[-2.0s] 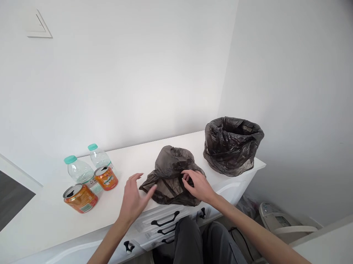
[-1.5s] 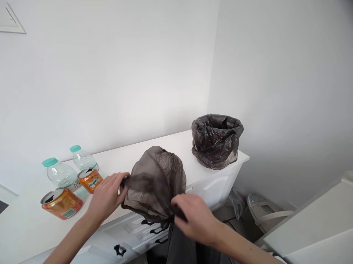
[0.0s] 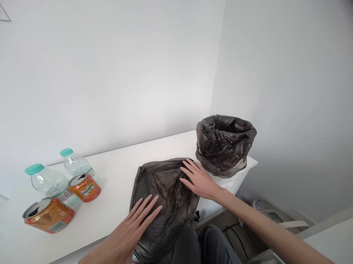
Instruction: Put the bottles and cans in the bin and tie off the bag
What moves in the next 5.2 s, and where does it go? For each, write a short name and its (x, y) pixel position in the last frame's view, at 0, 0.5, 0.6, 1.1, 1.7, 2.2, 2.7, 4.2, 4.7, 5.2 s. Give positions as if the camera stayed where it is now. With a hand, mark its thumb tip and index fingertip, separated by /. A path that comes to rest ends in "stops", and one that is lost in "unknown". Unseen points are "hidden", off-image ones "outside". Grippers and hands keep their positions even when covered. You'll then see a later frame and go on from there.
empty black plastic bag: (163, 202) (157, 200) (156, 198) (160, 195) (160, 203) (148, 170) (148, 184) (143, 193) (141, 205) (147, 194)
left hand: (148, 260)/(161, 209) (126, 195)/(133, 189) (124, 186)/(128, 180) (146, 203)/(138, 192) (117, 212)/(121, 192) (176, 174)/(174, 165) (172, 177)/(169, 167) (152, 219)/(153, 208) (128, 207)/(127, 196) (153, 201)/(157, 186)
right hand: (183, 181)/(181, 168) (190, 187)/(187, 186) (187, 175)/(190, 182) (186, 172)/(193, 181) (189, 197)/(186, 185) (182, 173)/(181, 164) (181, 175)/(179, 167) (158, 224)/(149, 195) (155, 191)/(155, 193) (156, 194)/(150, 186)

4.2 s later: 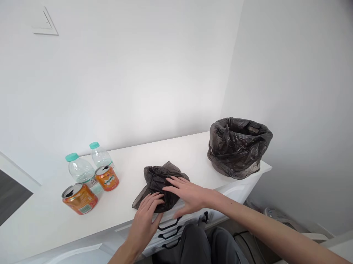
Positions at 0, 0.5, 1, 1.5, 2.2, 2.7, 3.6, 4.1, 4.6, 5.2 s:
empty black plastic bag: (160, 185) (159, 195) (162, 186) (161, 188) (174, 163) (185, 152) (199, 145) (202, 142) stops
left hand: (165, 211)/(166, 201) (144, 197)/(142, 187) (165, 196)/(169, 182) (149, 197)/(153, 182) (144, 193)/(144, 186) (143, 193)/(144, 186) (144, 192)/(145, 184) (141, 192)/(141, 184) (145, 195)/(141, 183) (145, 195)/(142, 182)
right hand: (171, 216)/(162, 189) (168, 186)/(167, 187) (168, 188)/(163, 180) (170, 191)/(168, 180) (172, 178)/(175, 170) (176, 165)/(180, 159) (190, 156)/(195, 152) (187, 170)/(192, 162) (182, 176)/(186, 167) (183, 176)/(186, 167)

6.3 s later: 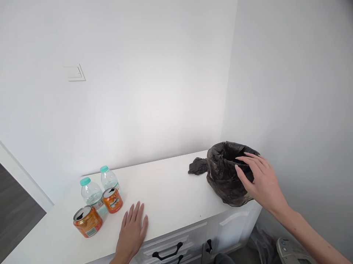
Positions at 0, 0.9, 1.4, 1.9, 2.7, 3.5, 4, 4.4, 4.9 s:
small brown waste bin: (231, 175) (174, 189) (167, 190) stops
black bin liner bag: (231, 172) (168, 185) (163, 182) stops
clear bottle with teal cap: (109, 180) (109, 180) (109, 180) (111, 182) (156, 169) hidden hidden hidden hidden
clear bottle with teal cap: (92, 194) (92, 194) (92, 194) (92, 194) (92, 194) (92, 194) (92, 194) (91, 198) (146, 151)
left hand: (146, 219)/(144, 205) (143, 221)/(143, 207) (126, 208)/(130, 199) (111, 171)/(111, 167) (158, 160)/(159, 158) (151, 154)/(157, 155) (114, 167)/(113, 164) (91, 183)/(87, 182) (136, 149)/(134, 142)
right hand: (237, 170)/(236, 159) (173, 182)/(170, 178) (205, 191)/(204, 187) (201, 190)/(199, 192) stops

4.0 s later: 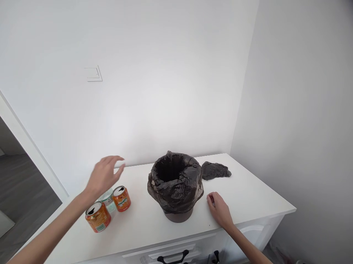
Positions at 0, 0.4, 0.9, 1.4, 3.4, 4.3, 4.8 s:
clear bottle with teal cap: (106, 199) (103, 194) (165, 154) hidden hidden hidden hidden
orange soda can: (98, 217) (98, 217) (98, 217) (98, 217) (125, 171) (175, 178) (175, 178)
left hand: (126, 165)/(125, 162) (103, 178)/(100, 177) (150, 150)/(148, 143) (141, 166)/(141, 162) (125, 170)/(117, 160) (161, 189)/(164, 190) (145, 174)/(144, 178)
right hand: (209, 197)/(209, 201) (209, 198)/(209, 202) (209, 196)/(209, 200) (210, 194)/(210, 199) (211, 196)/(211, 200) (209, 195)/(208, 201) (202, 178)/(200, 185)

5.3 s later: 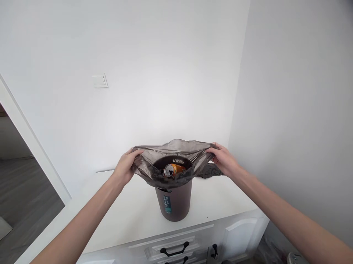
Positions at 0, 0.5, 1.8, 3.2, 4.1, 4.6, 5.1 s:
black bin liner bag: (173, 163) (173, 179) (174, 162) (175, 153) (138, 155) (134, 214) (140, 222)
left hand: (145, 151)/(139, 153) (124, 172)/(118, 171) (149, 142)/(147, 142) unknown
right hand: (205, 151)/(209, 149) (225, 177)/(232, 176) (192, 139)/(194, 142) (195, 133)/(193, 132) (161, 66)/(156, 86) (135, 159)/(142, 162) unknown

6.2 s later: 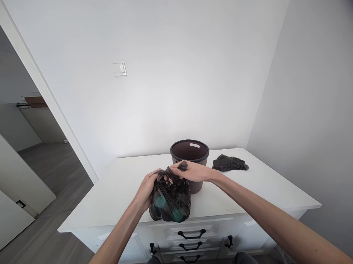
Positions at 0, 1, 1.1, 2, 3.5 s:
black bin liner bag: (170, 197) (177, 208) (177, 210) (176, 223) (258, 173)
left hand: (164, 175)/(166, 179) (165, 163)/(170, 166) (162, 165)/(167, 168) (153, 179)/(160, 181) (174, 186)/(173, 190)
right hand: (168, 170)/(179, 180) (172, 172)/(167, 169) (174, 177)/(168, 170) (180, 207)/(181, 209) (214, 172)/(216, 170)

